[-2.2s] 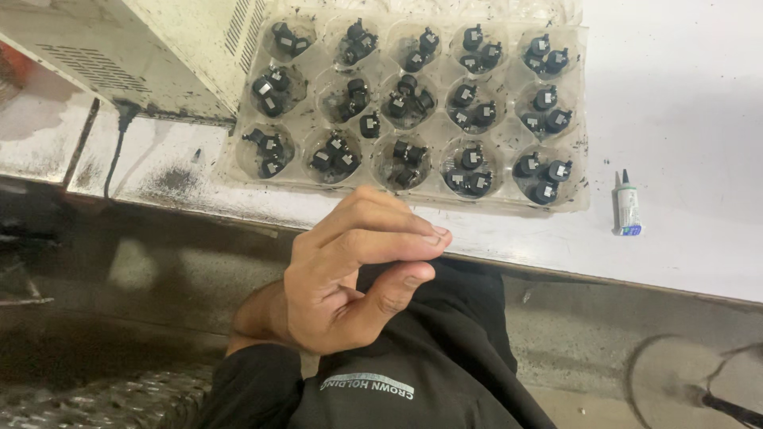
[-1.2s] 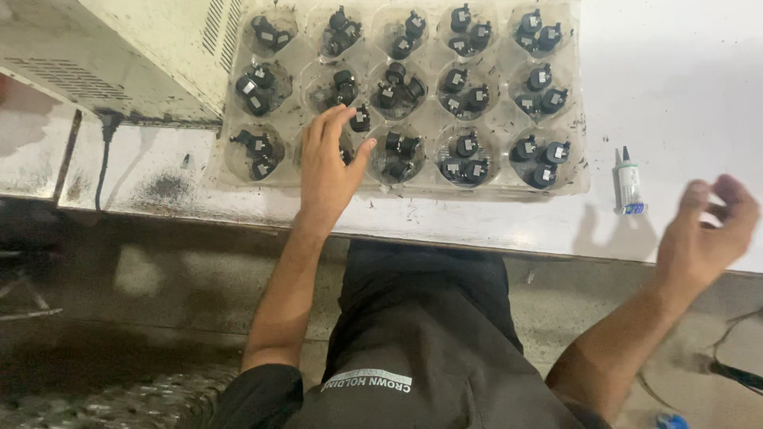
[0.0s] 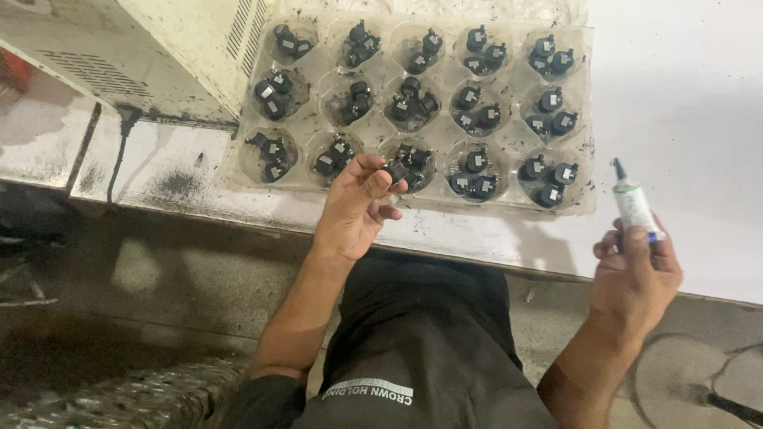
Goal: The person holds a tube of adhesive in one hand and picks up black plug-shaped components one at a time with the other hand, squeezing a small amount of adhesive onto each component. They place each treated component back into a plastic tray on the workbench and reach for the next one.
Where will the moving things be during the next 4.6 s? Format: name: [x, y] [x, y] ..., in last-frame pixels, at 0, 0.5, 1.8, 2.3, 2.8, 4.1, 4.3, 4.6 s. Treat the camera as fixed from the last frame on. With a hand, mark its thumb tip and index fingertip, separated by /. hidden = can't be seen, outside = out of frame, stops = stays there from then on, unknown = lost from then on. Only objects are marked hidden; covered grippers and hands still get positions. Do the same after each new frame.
white and blue adhesive tube: [634, 209] [527, 213] [501, 267] [481, 256] [480, 261] stops
black plug-shaped component: [395, 174] [414, 191] [436, 196] [433, 199] [433, 201] [439, 223] stops
left hand: [381, 173]/[381, 161] [405, 195]/[410, 181] [429, 217]/[438, 183] [430, 221]/[437, 185] [431, 222]/[437, 186] [430, 231]/[439, 220] stops
right hand: [637, 231]/[641, 211] [558, 237]/[543, 213] [520, 298]/[541, 270] [498, 278]/[517, 259] [502, 281]/[517, 265] stops

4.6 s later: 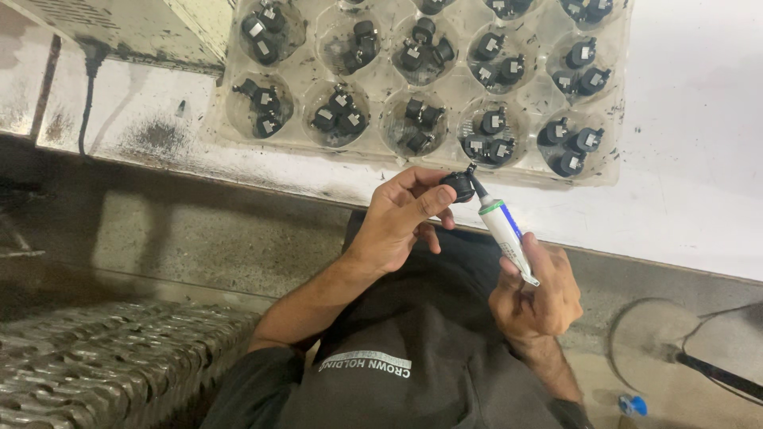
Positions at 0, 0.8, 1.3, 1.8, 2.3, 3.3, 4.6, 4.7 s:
white and blue adhesive tube: [504, 232] [500, 232] [545, 226] [582, 217] [616, 215] [579, 213] [520, 235] [519, 236]
black plug-shaped component: [459, 186] [446, 165] outside outside stops
black plug-shaped component: [433, 4] [433, 4] [433, 4] [433, 4] [465, 82] [542, 267] [478, 164] [479, 164]
left hand: [441, 194]/[450, 180] [427, 165]/[438, 150] outside outside outside [521, 270]/[538, 250] [461, 185]/[474, 146] [460, 185]/[473, 148]
right hand: [510, 251]/[533, 236] [511, 251]/[531, 234] [551, 247]/[572, 227] [595, 248]/[607, 218] [622, 245]/[642, 215] [578, 247]/[607, 222] [525, 257]/[548, 249] [524, 257]/[546, 249]

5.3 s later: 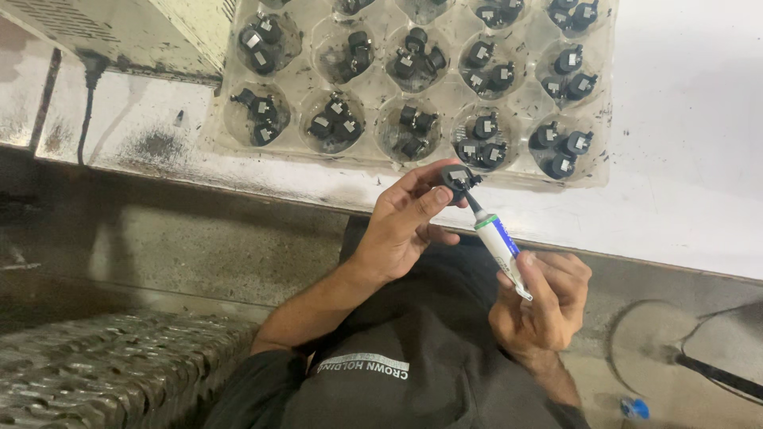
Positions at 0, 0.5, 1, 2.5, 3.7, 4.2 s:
white and blue adhesive tube: [498, 244] [510, 244] [504, 240] [511, 227] [570, 211] [558, 214]
black plug-shaped component: [457, 179] [459, 194] [458, 195] [410, 94] hidden [412, 12]
black plug-shaped component: [416, 39] [416, 39] [416, 39] [416, 39] hidden [395, 61]
left hand: [442, 196]/[454, 165] [444, 200]/[450, 195] [444, 202]/[448, 195] [414, 105]/[410, 84] [409, 45]/[407, 38] [413, 67]/[407, 60]
right hand: [505, 268]/[522, 258] [518, 267]/[535, 261] [509, 263]/[525, 254] [517, 250]/[534, 234] [588, 239]/[606, 226] [565, 244]/[583, 237]

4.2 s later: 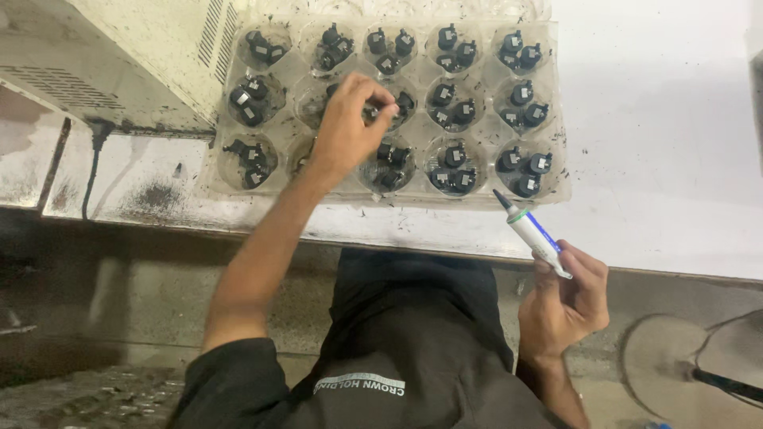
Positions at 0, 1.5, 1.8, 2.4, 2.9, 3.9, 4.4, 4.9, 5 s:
white and blue adhesive tube: [535, 236] [477, 258] [477, 259] [477, 262] [480, 258] [477, 258] [479, 262] [503, 242] [515, 240]
black plug-shaped component: [372, 110] [424, 204] [424, 206] [431, 217] [430, 223] [428, 222] [430, 224] [394, 155] [382, 117]
left hand: [393, 113]/[387, 107] [419, 225]/[422, 190] [418, 226]/[422, 193] [421, 226]/[427, 208] [420, 227]/[422, 227] [418, 226]/[422, 227] [415, 224]/[420, 233] [401, 163]/[394, 145] [392, 126]/[383, 110]
right hand: [546, 263]/[560, 255] [484, 282]/[501, 282] [484, 282]/[501, 282] [486, 283]/[501, 286] [489, 279]/[502, 281] [485, 281]/[499, 281] [486, 286]/[501, 284] [512, 267]/[524, 262] [521, 263]/[535, 260]

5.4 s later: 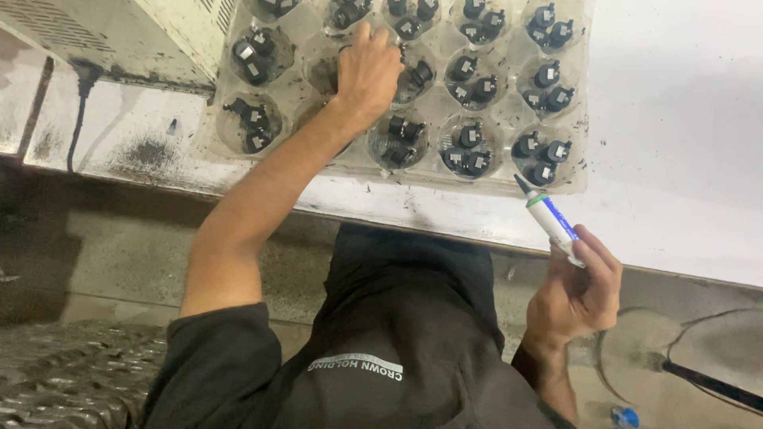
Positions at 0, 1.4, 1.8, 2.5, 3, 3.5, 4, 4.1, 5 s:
white and blue adhesive tube: [553, 223] [519, 232] [486, 242] [479, 237] [477, 239] [485, 238] [482, 237] [481, 237] [473, 241]
black plug-shaped component: [422, 73] [420, 164] [432, 179] [434, 181] [431, 183] [434, 193] [434, 197] [434, 197] [425, 189]
left hand: [403, 66]/[392, 61] [406, 181]/[413, 149] [419, 196]/[429, 162] [421, 196]/[431, 164] [415, 195]/[428, 171] [420, 196]/[423, 198] [421, 201]/[424, 200] [421, 200]/[424, 200] [407, 183]/[416, 192]
right hand: [562, 246]/[579, 242] [522, 255]/[542, 254] [487, 263]/[507, 267] [486, 258]/[503, 261] [485, 262]/[498, 265] [488, 260]/[503, 265] [486, 257]/[499, 263] stops

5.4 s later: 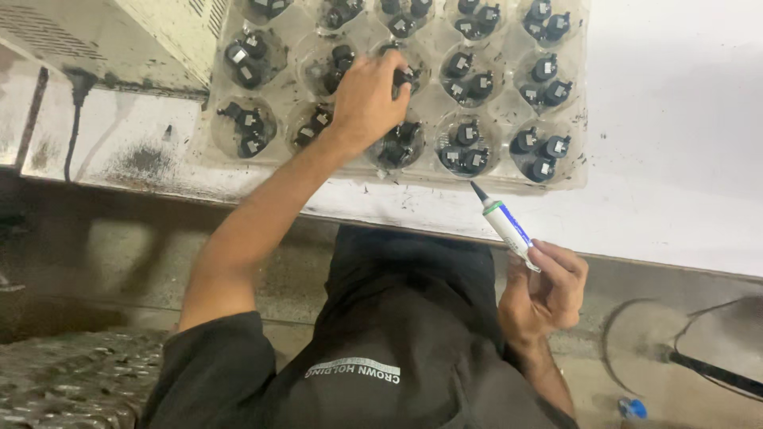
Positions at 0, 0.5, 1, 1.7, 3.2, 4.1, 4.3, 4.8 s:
white and blue adhesive tube: [508, 229] [543, 224] [550, 220] [512, 226] [475, 243] [490, 247] [482, 243] [481, 241]
black plug-shaped component: [387, 93] [394, 106] [401, 119] [477, 276] [425, 188] [429, 201] stops
left hand: [409, 88]/[403, 69] [393, 85]/[376, 74] [415, 131]/[408, 105] [477, 290]/[487, 258] [414, 206]/[420, 172] [417, 204]/[422, 205] stops
right hand: [517, 254]/[533, 252] [558, 249]/[576, 238] [559, 245]/[577, 223] [520, 254]/[537, 243] [483, 261]/[499, 259] [491, 261]/[510, 267] [487, 259]/[505, 263] [489, 258]/[502, 259]

